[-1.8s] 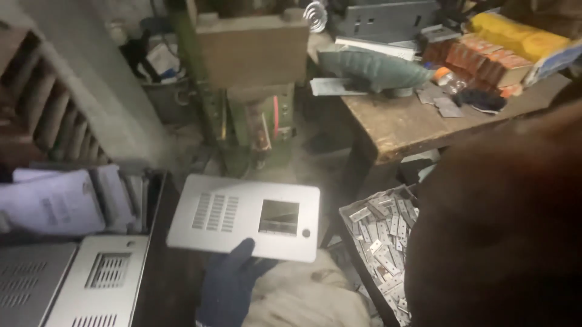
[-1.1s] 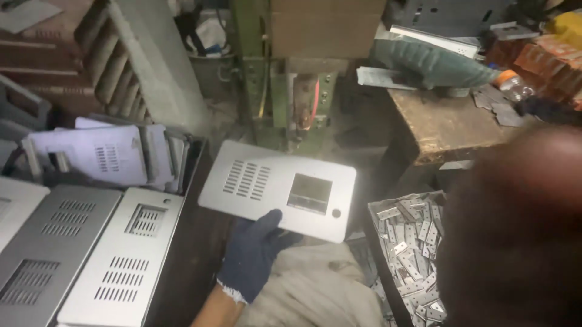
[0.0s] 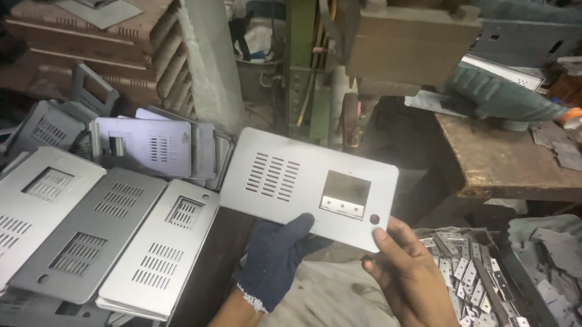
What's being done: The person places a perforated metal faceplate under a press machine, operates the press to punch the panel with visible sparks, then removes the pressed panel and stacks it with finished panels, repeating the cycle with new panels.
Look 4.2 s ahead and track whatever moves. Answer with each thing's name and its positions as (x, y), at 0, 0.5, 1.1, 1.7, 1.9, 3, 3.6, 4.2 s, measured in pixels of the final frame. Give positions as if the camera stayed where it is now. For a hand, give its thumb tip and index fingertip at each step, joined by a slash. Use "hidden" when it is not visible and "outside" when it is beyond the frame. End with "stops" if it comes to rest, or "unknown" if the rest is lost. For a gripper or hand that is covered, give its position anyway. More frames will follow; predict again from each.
vented metal faceplate: (309, 188) (308, 187) (303, 187) (304, 184) (304, 180) (323, 114) (335, 112) (335, 115)
small metal hinge: (343, 208) (342, 206) (341, 206) (344, 200) (344, 195) hidden hidden hidden
left hand: (305, 218)/(312, 203) (305, 218)/(312, 202) (303, 218)/(312, 204) (308, 213)/(310, 197) (310, 208)/(315, 194) (328, 124)/(329, 121) (302, 120)/(300, 114) (306, 119)/(304, 112)
right hand: (380, 234)/(376, 219) (383, 232)/(376, 221) (383, 230)/(372, 221) (388, 222)/(379, 211) (389, 216)/(380, 206) (403, 130)/(394, 130) (415, 132)/(410, 133) (419, 134)/(411, 134)

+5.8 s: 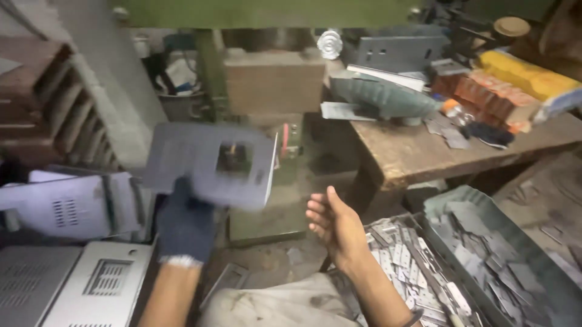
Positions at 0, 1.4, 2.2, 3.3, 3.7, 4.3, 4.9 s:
vented metal faceplate: (211, 165) (361, 247) (329, 229) (318, 242) (316, 240) (314, 238) (314, 235)
small metal hinge: hidden (339, 270) (317, 252) (300, 258) (300, 261) (297, 258) (296, 256)
small square metal flap: hidden hidden (411, 193) (314, 268) (316, 268) (313, 265) (313, 263)
left hand: (183, 181)/(190, 169) (303, 280)/(325, 269) (289, 275)/(305, 260) (282, 283)/(300, 267) (286, 282)/(296, 265) (279, 281)/(293, 267) (270, 283)/(291, 268)
right hand: (332, 190)/(315, 199) (409, 210)/(390, 209) (425, 196)/(421, 190) (340, 259)/(335, 243) (339, 253)/(336, 246) (336, 248)/(332, 243) (337, 245)/(332, 244)

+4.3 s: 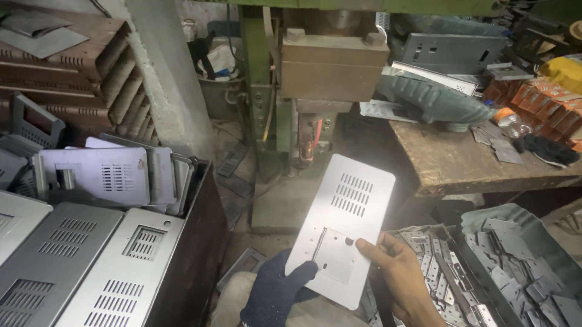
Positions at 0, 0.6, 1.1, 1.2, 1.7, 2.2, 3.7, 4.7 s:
vented metal faceplate: (340, 230) (340, 227) (339, 226) (340, 225) (340, 226) (344, 185) (317, 141) (322, 138)
small metal hinge: (320, 247) (320, 245) (320, 244) (320, 243) (320, 241) (321, 199) (303, 142) (305, 135)
small square metal flap: (336, 256) (337, 254) (336, 254) (336, 252) (336, 251) (340, 211) (322, 149) (325, 142)
left hand: (301, 266)/(315, 255) (292, 267)/(313, 256) (306, 264)/(311, 253) (301, 268)/(310, 252) (311, 260)/(316, 251) (315, 220)/(315, 213) (301, 157)/(298, 151) (297, 157)/(293, 151)
right hand: (362, 243)/(358, 238) (364, 240)/(358, 238) (364, 240)/(358, 237) (364, 240)/(358, 237) (363, 239)/(357, 233) (370, 196)/(363, 190) (344, 132)/(338, 135) (346, 122)/(339, 124)

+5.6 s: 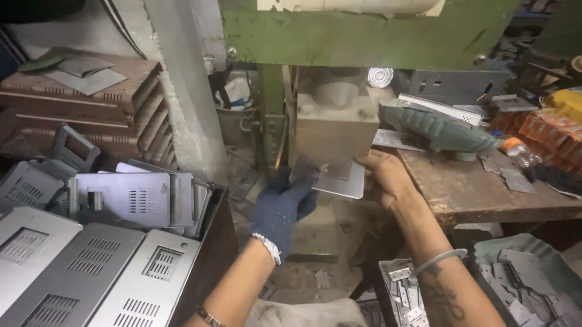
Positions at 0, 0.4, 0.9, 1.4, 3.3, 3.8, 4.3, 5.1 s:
vented metal faceplate: (329, 174) (348, 194) (364, 217) (361, 222) outside stops
vented metal faceplate: (20, 262) (20, 262) (20, 262) (20, 262) outside outside (159, 271) (252, 248)
small metal hinge: (322, 190) (324, 202) (336, 236) (332, 240) hidden hidden hidden hidden
small square metal flap: (336, 169) (343, 210) (355, 251) (349, 254) hidden hidden hidden hidden
left hand: (308, 180)/(304, 174) (311, 229)/(315, 214) (314, 263)/(316, 233) (312, 265)/(312, 240) (20, 283)/(6, 275) (35, 273)/(29, 267) (136, 238)/(140, 211) (258, 261)/(266, 250)
right hand: (357, 153)/(351, 153) (375, 197)/(367, 189) (393, 237)/(380, 222) (369, 248)/(372, 228) unknown

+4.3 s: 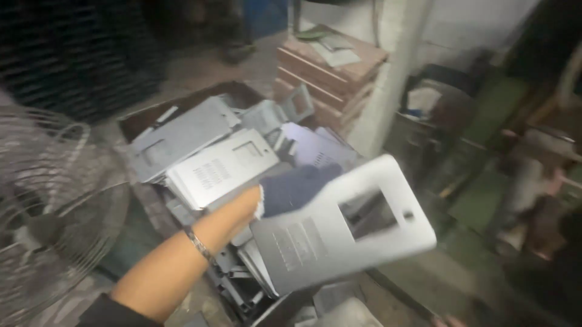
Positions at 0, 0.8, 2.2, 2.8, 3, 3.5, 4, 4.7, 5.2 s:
vented metal faceplate: (338, 227) (446, 264) (458, 237) (450, 256) (450, 254) (454, 256) (456, 258) (446, 252) (446, 252)
small metal hinge: hidden hidden hidden (477, 308) (454, 296) (444, 299) (442, 297) (442, 288) (442, 288)
left hand: (330, 191)/(339, 173) (406, 275)/(414, 271) (397, 254)/(409, 243) (406, 289)/(419, 273) (406, 288)/(417, 278) (405, 286)/(418, 277) (409, 280)/(423, 269) (398, 264)/(412, 261) (399, 267)/(411, 255)

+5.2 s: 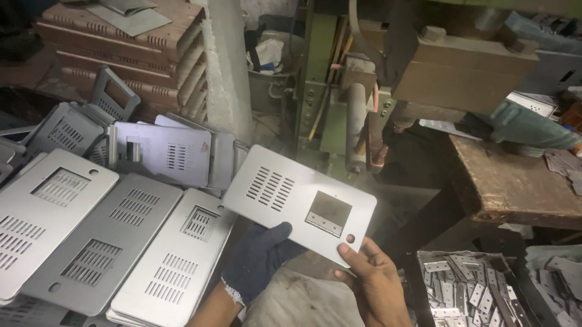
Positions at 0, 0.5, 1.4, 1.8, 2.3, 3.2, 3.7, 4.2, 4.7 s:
vented metal faceplate: (300, 204) (305, 205) (353, 125) (352, 126) (349, 134) (363, 132) (363, 131) (347, 123) (336, 124)
left hand: (283, 226)/(292, 208) (287, 225)/(295, 207) (342, 134)/(340, 128) (344, 136)/(343, 131) (322, 131)/(324, 127) (323, 132)/(323, 123) (322, 133)/(321, 125) (310, 138)/(310, 123) (299, 133)/(301, 120)
right hand: (343, 247)/(341, 237) (351, 246)/(349, 236) (415, 149)/(412, 148) (412, 151)/(410, 151) (420, 157)/(412, 154) (435, 165)/(427, 160) (431, 160)/(431, 161) (410, 157)/(408, 156) (404, 152)/(399, 150)

